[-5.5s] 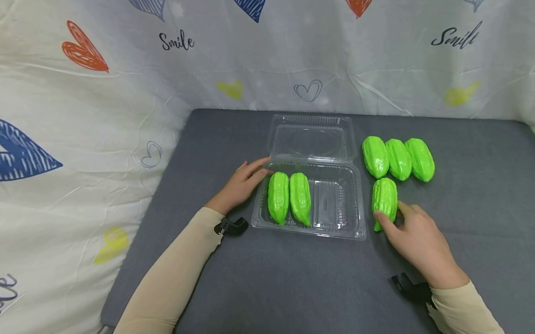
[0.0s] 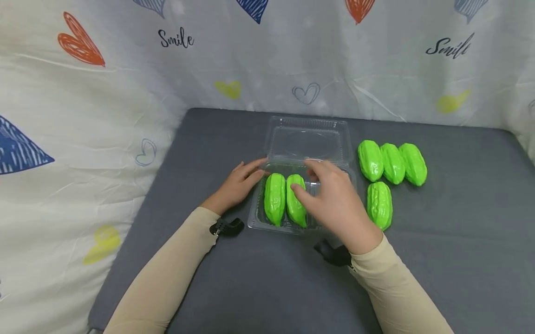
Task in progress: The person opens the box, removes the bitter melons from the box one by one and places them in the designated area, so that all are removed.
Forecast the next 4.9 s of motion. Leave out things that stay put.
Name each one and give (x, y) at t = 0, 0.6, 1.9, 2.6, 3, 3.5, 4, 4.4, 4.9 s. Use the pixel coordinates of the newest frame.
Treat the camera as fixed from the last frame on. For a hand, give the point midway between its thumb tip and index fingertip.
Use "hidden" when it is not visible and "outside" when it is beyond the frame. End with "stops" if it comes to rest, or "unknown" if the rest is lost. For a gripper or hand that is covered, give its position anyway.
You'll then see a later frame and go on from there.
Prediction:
green bitter melon: (296, 199) (295, 199) (301, 196) (303, 196) (307, 194) (314, 192) (323, 189) (335, 189) (355, 190)
right hand: (296, 175) (286, 185) (296, 198) (301, 196) (307, 185) (313, 181) (320, 178) (332, 178) (355, 179)

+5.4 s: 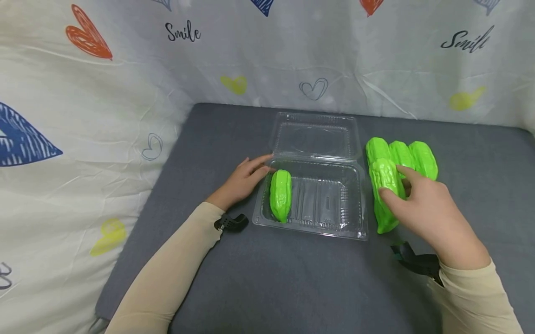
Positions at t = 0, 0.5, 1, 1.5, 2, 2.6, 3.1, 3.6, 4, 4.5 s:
green bitter melon: (386, 188) (404, 189) (416, 194) (416, 202) (412, 206) (408, 208) stops
right hand: (388, 176) (408, 181) (422, 185) (422, 193) (420, 197) (415, 199) stops

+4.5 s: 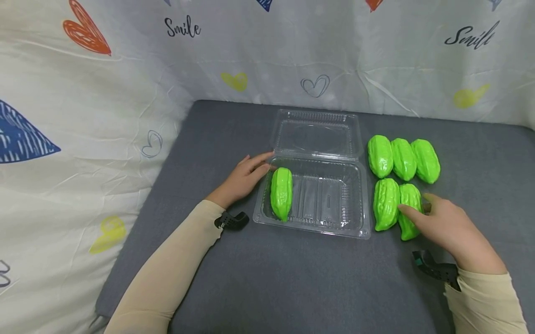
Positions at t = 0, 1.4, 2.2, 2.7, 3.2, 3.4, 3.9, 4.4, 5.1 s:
right hand: (415, 199) (390, 173) (343, 163) (316, 161) (293, 166) (287, 167) (277, 173) (272, 185) (275, 199)

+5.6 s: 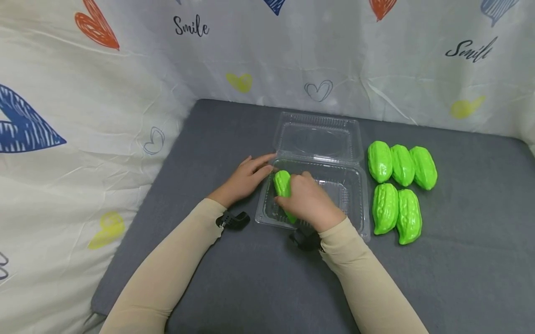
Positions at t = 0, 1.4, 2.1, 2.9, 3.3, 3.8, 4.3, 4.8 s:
green bitter melon: (286, 195) (293, 189) (305, 192) (347, 195) (378, 189) (407, 196) (429, 205) (445, 212)
right hand: (280, 199) (291, 184) (305, 180) (345, 184) (380, 178) (410, 184) (433, 191) (450, 200)

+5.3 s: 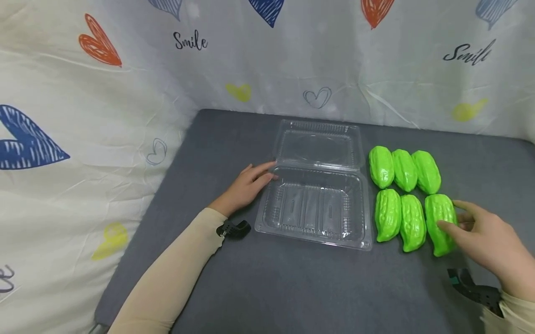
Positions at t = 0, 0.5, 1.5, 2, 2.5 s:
right hand: (448, 210) (446, 211) (449, 202) (441, 186) (389, 172)

